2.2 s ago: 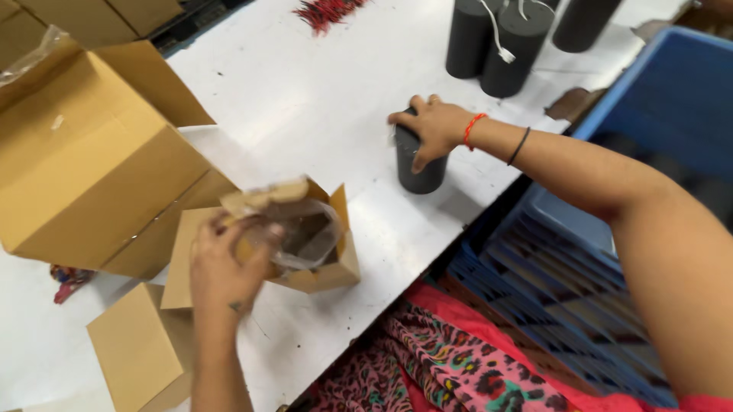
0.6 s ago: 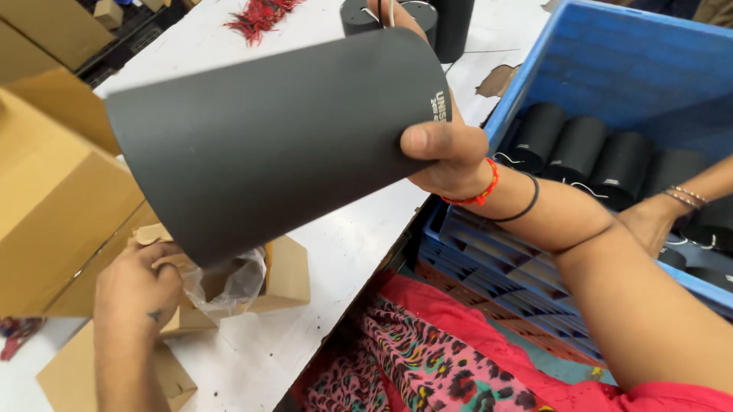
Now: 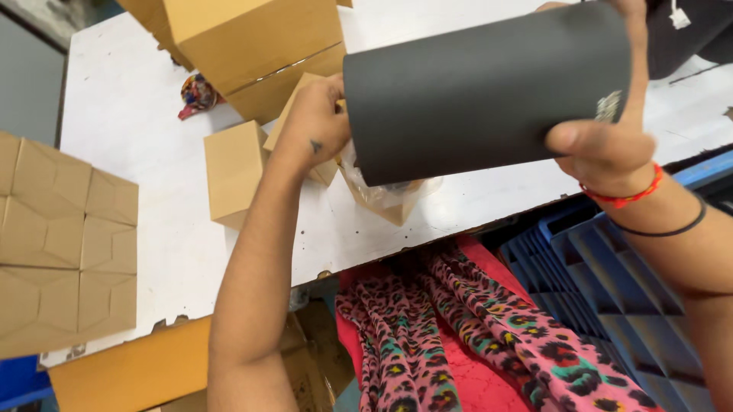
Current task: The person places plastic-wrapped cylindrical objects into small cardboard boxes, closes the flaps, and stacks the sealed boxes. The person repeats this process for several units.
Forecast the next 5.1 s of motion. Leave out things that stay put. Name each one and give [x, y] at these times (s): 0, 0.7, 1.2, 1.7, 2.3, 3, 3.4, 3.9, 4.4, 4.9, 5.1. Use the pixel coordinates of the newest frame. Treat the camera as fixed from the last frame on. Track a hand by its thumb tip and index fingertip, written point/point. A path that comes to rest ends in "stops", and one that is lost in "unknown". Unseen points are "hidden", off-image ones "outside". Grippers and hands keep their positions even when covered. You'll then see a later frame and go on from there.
black cylinder with white wire: [487, 97] hidden outside outside outside outside stops
small cardboard box: [387, 192] [545, 99] [562, 42] [609, 35] [597, 87] [572, 78] [555, 85] [542, 102] [554, 112] [596, 124] [602, 132]
clear plastic bag: [384, 187] [672, 2] outside outside outside outside [729, 14] [699, 42] [696, 60] outside outside
left hand: [370, 111]/[374, 95] [502, 13]/outside outside outside [589, 82]/[595, 34] [592, 107]/[575, 70] [592, 122]/[569, 91] [585, 131]/[573, 89] [552, 104]/[545, 97] [608, 133]/[592, 107] [638, 116]/[586, 68]
right hand: [557, 137]/[588, 3] outside outside outside [641, 89]/[640, 49] [585, 50]/[580, 54] [567, 56]/[572, 55] [544, 86]/[548, 88] [571, 77]/[571, 81] [723, 83]/[696, 53] [698, 80]/[656, 70]

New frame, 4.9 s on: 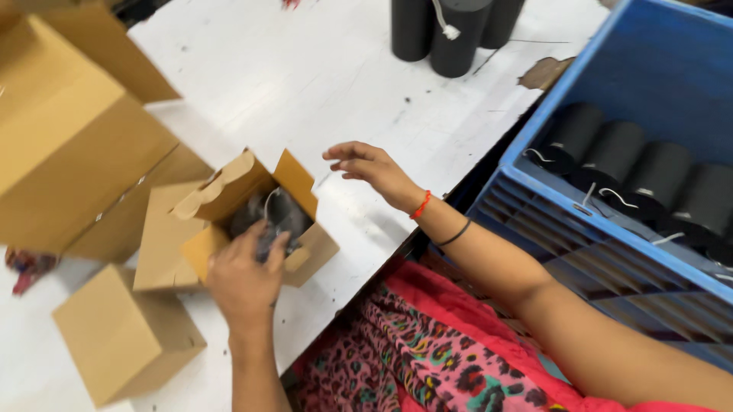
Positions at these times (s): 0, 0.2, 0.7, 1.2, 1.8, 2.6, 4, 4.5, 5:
small cardboard box: [273, 231] [286, 230] [301, 225] [311, 224] [314, 239] [295, 249] [282, 216] [282, 222] [283, 231]
clear plastic bag: [268, 223] [270, 257] [270, 257] [270, 257] [270, 257] [270, 257] hidden hidden hidden
left hand: [283, 234]/[264, 222] [274, 230]/[220, 219] [175, 171]/[205, 179] [237, 216]/[251, 198] [274, 208]/[256, 200] [302, 261]/[233, 246] [332, 243]/[309, 244] [326, 261]/[309, 265] [307, 269]/[296, 270]
right hand: [345, 165]/[327, 150] [339, 163]/[322, 161] [296, 189]/[282, 165] [296, 174]/[291, 164] [332, 229]/[297, 164] [320, 243]/[304, 199] [311, 206]/[307, 196] [321, 226]/[311, 217] [337, 238]/[324, 228]

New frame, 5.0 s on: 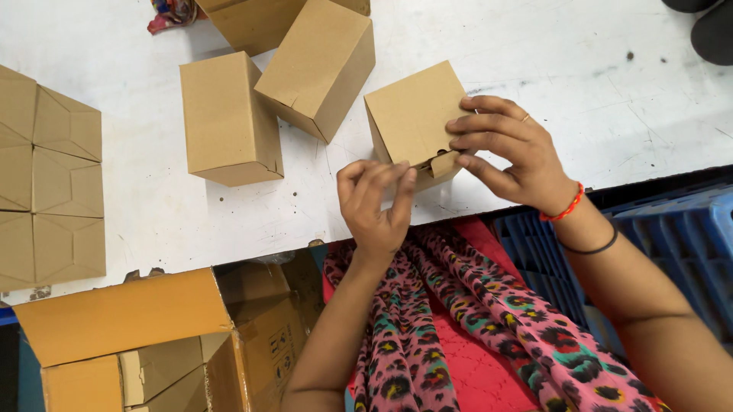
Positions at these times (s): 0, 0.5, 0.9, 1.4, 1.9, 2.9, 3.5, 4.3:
small cardboard box: [417, 124] [419, 120] [416, 114] [420, 116] [413, 129] [399, 139] [420, 134] [139, 210]
left hand: [413, 171]/[404, 165] [414, 172]/[406, 166] [412, 162]/[405, 154] [423, 113]/[408, 72] [435, 191]/[402, 80] [432, 169]/[408, 90] [431, 188]/[368, 115] [169, 222]/[105, 242]
right hand: [458, 161]/[456, 145] [440, 177]/[444, 154] [427, 170]/[442, 110] [425, 153]/[423, 101] [437, 178]/[417, 113] [453, 81]/[416, 31] [446, 130]/[437, 105] [453, 127]/[436, 134]

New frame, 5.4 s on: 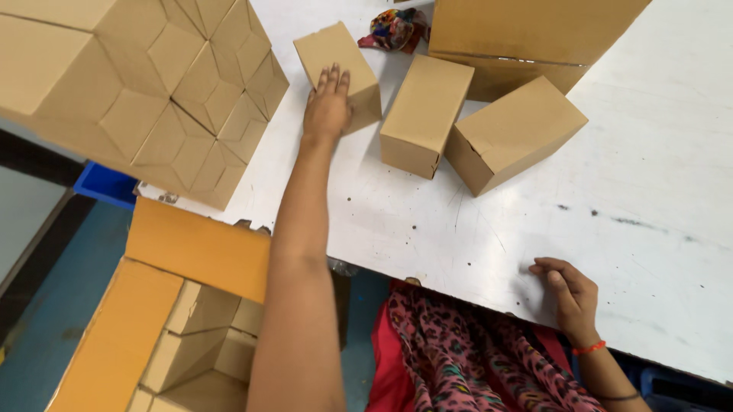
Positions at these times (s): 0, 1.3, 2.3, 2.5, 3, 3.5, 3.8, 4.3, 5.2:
small cardboard box: [338, 76] [266, 31] [301, 74] stops
small cardboard box: [426, 114] [426, 114] [419, 138] [411, 172] [483, 244] [638, 289] [584, 322] [580, 268] [591, 276]
left hand: [352, 101]/[346, 63] [294, 64]/outside [461, 131]/[423, 96] [445, 174]/[407, 130] [464, 270]/[405, 234] [549, 344]/[544, 326] [577, 319]/[572, 288] [579, 273]/[574, 259] [573, 308]/[599, 218]
right hand: [553, 272]/[540, 262] [569, 309]/[564, 305] [528, 280]/[525, 274] [533, 272]/[525, 268] [534, 279]/[531, 252] [629, 315]/[731, 252] [563, 317]/[572, 258] [592, 292]/[589, 279] [559, 322]/[569, 342]

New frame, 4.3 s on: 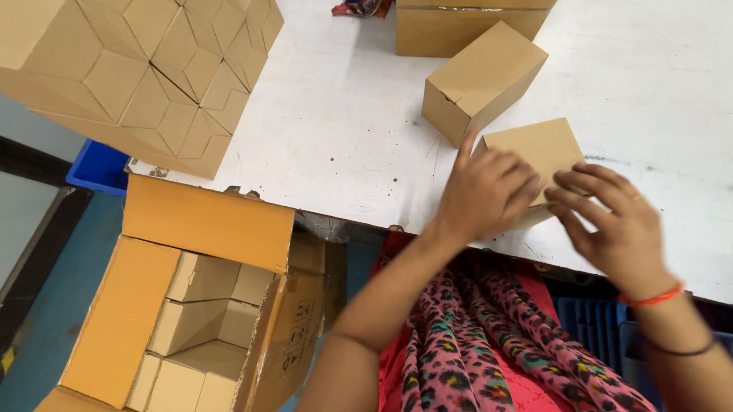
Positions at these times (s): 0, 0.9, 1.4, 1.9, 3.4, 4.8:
small cardboard box: [533, 169] [535, 180] [519, 200] [509, 226] [537, 216] [528, 218]
left hand: [540, 186]/[536, 175] [538, 223]/[559, 136] [539, 176]/[540, 146] [469, 113]/[473, 110] [528, 241]/[511, 164] [478, 245]/[479, 191]
right hand: [554, 205]/[549, 189] [527, 240]/[535, 255] [523, 264]/[529, 273] [526, 296]/[533, 311] [544, 246]/[584, 197] [577, 265]/[546, 226]

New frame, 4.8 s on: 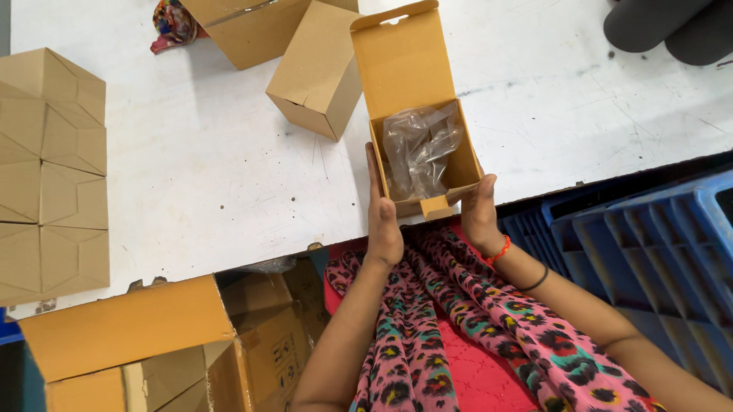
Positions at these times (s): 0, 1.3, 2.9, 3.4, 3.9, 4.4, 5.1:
small cardboard box: [424, 154] [424, 170] stops
clear plastic bag: [420, 149] [420, 127] [405, 126] [404, 124] [400, 132] [404, 129] [401, 153]
black cylinder with white wire: [644, 21] [644, 21] [644, 21] [624, 40] [612, 52] [605, 59] [460, 52]
left hand: [384, 204]/[372, 149] [389, 108]/[394, 96] [355, 86]/[377, 64] [355, 145]/[363, 103] [372, 150]/[374, 103] [357, 124]/[367, 75] [336, 108]/[352, 60]
right hand: [491, 176]/[455, 151] [461, 118]/[447, 105] [470, 123]/[462, 94] unknown

